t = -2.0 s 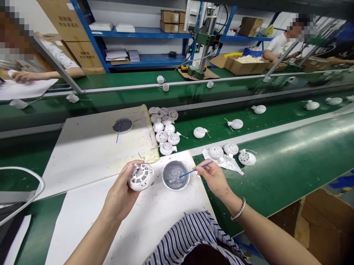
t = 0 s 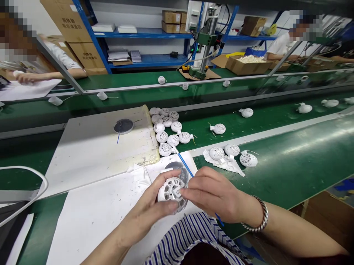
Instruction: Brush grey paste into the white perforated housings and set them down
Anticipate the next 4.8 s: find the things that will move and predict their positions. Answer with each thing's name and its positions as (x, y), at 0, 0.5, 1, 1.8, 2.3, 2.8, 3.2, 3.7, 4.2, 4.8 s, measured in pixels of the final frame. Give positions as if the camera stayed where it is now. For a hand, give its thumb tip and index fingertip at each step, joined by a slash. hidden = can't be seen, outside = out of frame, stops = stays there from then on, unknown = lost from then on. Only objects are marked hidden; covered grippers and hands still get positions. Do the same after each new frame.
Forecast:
blue-handled brush: (198, 184) (193, 188) (222, 167) (199, 170) (187, 176) (201, 169) (199, 163) (211, 188) (207, 190) (202, 192)
white perforated housing: (165, 149) (165, 149) (165, 149) (154, 150) (147, 173) (146, 174) (156, 178) (164, 184) (164, 194) (173, 194)
right hand: (195, 197)/(184, 195) (195, 209)/(178, 196) (221, 169)/(211, 163) (199, 171)/(197, 170) (187, 174)/(186, 176) (201, 165)/(202, 167) (208, 157)/(209, 160) (216, 192)/(211, 193) unknown

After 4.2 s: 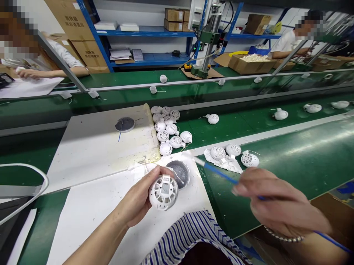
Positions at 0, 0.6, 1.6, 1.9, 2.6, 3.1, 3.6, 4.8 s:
blue-handled brush: (207, 189) (202, 191) (219, 182) (222, 175) (188, 171) (187, 172) (199, 168) (203, 185)
white perforated housing: (164, 192) (172, 193) (106, 157) (33, 169) hidden hidden hidden hidden
white perforated housing: (166, 149) (166, 149) (166, 149) (166, 149) (152, 145) (145, 172) (143, 180) (162, 185)
left hand: (162, 168)/(174, 178) (179, 193)/(178, 178) (102, 156)/(95, 148) (121, 153)/(118, 145) (158, 153)/(152, 136) (150, 180)/(143, 160) (147, 179)/(143, 167) (160, 166)/(165, 169)

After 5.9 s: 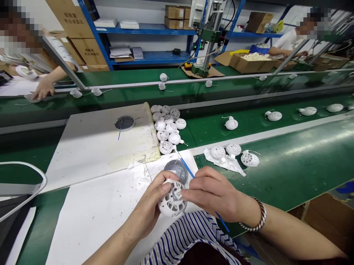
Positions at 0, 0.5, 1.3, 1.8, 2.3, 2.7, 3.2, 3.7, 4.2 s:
blue-handled brush: (201, 190) (193, 192) (193, 187) (211, 167) (207, 167) (191, 172) (192, 169) (198, 160) (201, 164)
white perforated housing: (173, 197) (166, 192) (158, 181) (93, 166) (44, 155) stops
white perforated housing: (166, 147) (166, 147) (166, 147) (166, 147) (172, 142) (154, 156) (143, 175) (154, 175) (163, 180)
left hand: (172, 185)/(178, 183) (172, 195)/(170, 180) (166, 187)/(162, 173) (93, 145)/(81, 141) (174, 150)/(177, 150) (155, 171)/(153, 156) (142, 161)/(149, 162) (154, 160)/(160, 164) (164, 163)/(171, 167)
right hand: (193, 198)/(184, 194) (192, 206)/(176, 193) (191, 196)/(176, 186) (210, 169)/(202, 162) (205, 168)/(201, 166) (189, 173)/(188, 174) (192, 165)/(196, 167) (205, 155)/(207, 158) (204, 162)/(206, 162)

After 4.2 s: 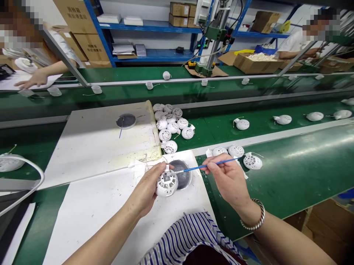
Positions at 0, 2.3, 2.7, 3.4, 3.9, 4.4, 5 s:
blue-handled brush: (205, 166) (228, 174) (220, 172) (186, 172) (196, 170) (203, 166) (204, 169)
white perforated housing: (166, 183) (47, 154) hidden hidden hidden hidden hidden
white perforated housing: (170, 146) (170, 146) (172, 143) (128, 159) (146, 169) (146, 183) (161, 187)
left hand: (166, 163)/(173, 167) (82, 153)/(66, 149) (185, 149)/(178, 140) (120, 159)/(127, 153) (145, 183)/(141, 157) (145, 167)/(147, 168) (161, 165)/(162, 173)
right hand: (207, 164)/(210, 164) (220, 171)/(214, 161) (214, 171)/(207, 164) (184, 172)/(183, 174) (194, 169)/(196, 170) (204, 165)/(206, 166) (206, 166)/(209, 167)

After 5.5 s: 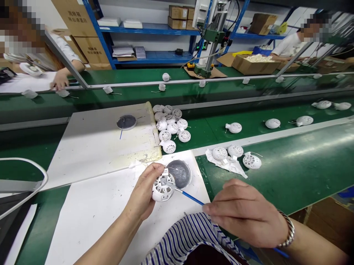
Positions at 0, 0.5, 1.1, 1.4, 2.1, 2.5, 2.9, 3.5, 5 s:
blue-handled brush: (224, 216) (205, 198) (203, 203) (196, 208) (223, 176) (220, 170) (192, 176) (197, 171) (206, 172)
white perforated housing: (163, 187) (174, 217) (171, 190) (169, 191) (42, 154) hidden hidden hidden hidden
white perforated housing: (169, 146) (169, 146) (169, 146) (169, 146) (169, 146) (171, 140) (153, 152) (151, 177) (162, 185)
left hand: (163, 166)/(165, 172) (178, 177)/(188, 195) (175, 188)/(167, 173) (171, 188)/(168, 179) (133, 148)/(136, 143) (172, 150)/(177, 149) (149, 161)/(148, 148) (149, 172)/(145, 165) (166, 182)/(165, 173)
right hand: (216, 213)/(211, 219) (197, 209)/(185, 206) (188, 200)/(181, 194) (183, 209)/(174, 196) (217, 171)/(209, 160) (212, 171)/(207, 165) (188, 177)/(186, 178) (195, 169)/(198, 170) (201, 173)/(204, 174)

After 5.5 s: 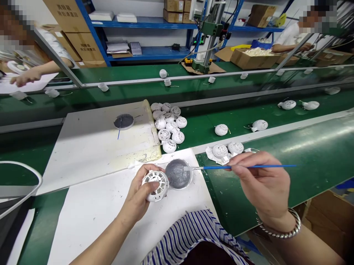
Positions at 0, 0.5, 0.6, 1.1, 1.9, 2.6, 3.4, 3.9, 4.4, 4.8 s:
blue-handled brush: (241, 167) (220, 170) (214, 170) (201, 170) (199, 169) (205, 158) (240, 194) (205, 188) (202, 184) (214, 171)
white perforated housing: (155, 185) (50, 159) (50, 159) hidden hidden hidden hidden hidden hidden hidden
white perforated housing: (169, 146) (169, 146) (169, 146) (168, 139) (139, 164) (167, 181) (169, 185) (179, 214) (176, 191) (124, 158)
left hand: (161, 183)/(160, 173) (119, 147)/(111, 141) (145, 146)/(139, 141) (172, 144)/(166, 137) (134, 162)/(137, 147) (164, 163)/(168, 164) (168, 165)/(174, 170) (172, 173)/(190, 192) (179, 187)/(177, 172) (129, 157)/(122, 151)
right hand: (233, 168)/(240, 169) (214, 171)/(214, 170) (208, 173)/(207, 171) (197, 172)/(195, 172) (197, 169)/(195, 171) (217, 152)/(216, 155) (242, 196)/(234, 198) (199, 204)/(188, 204) (203, 203)/(184, 194) (211, 174)/(199, 167)

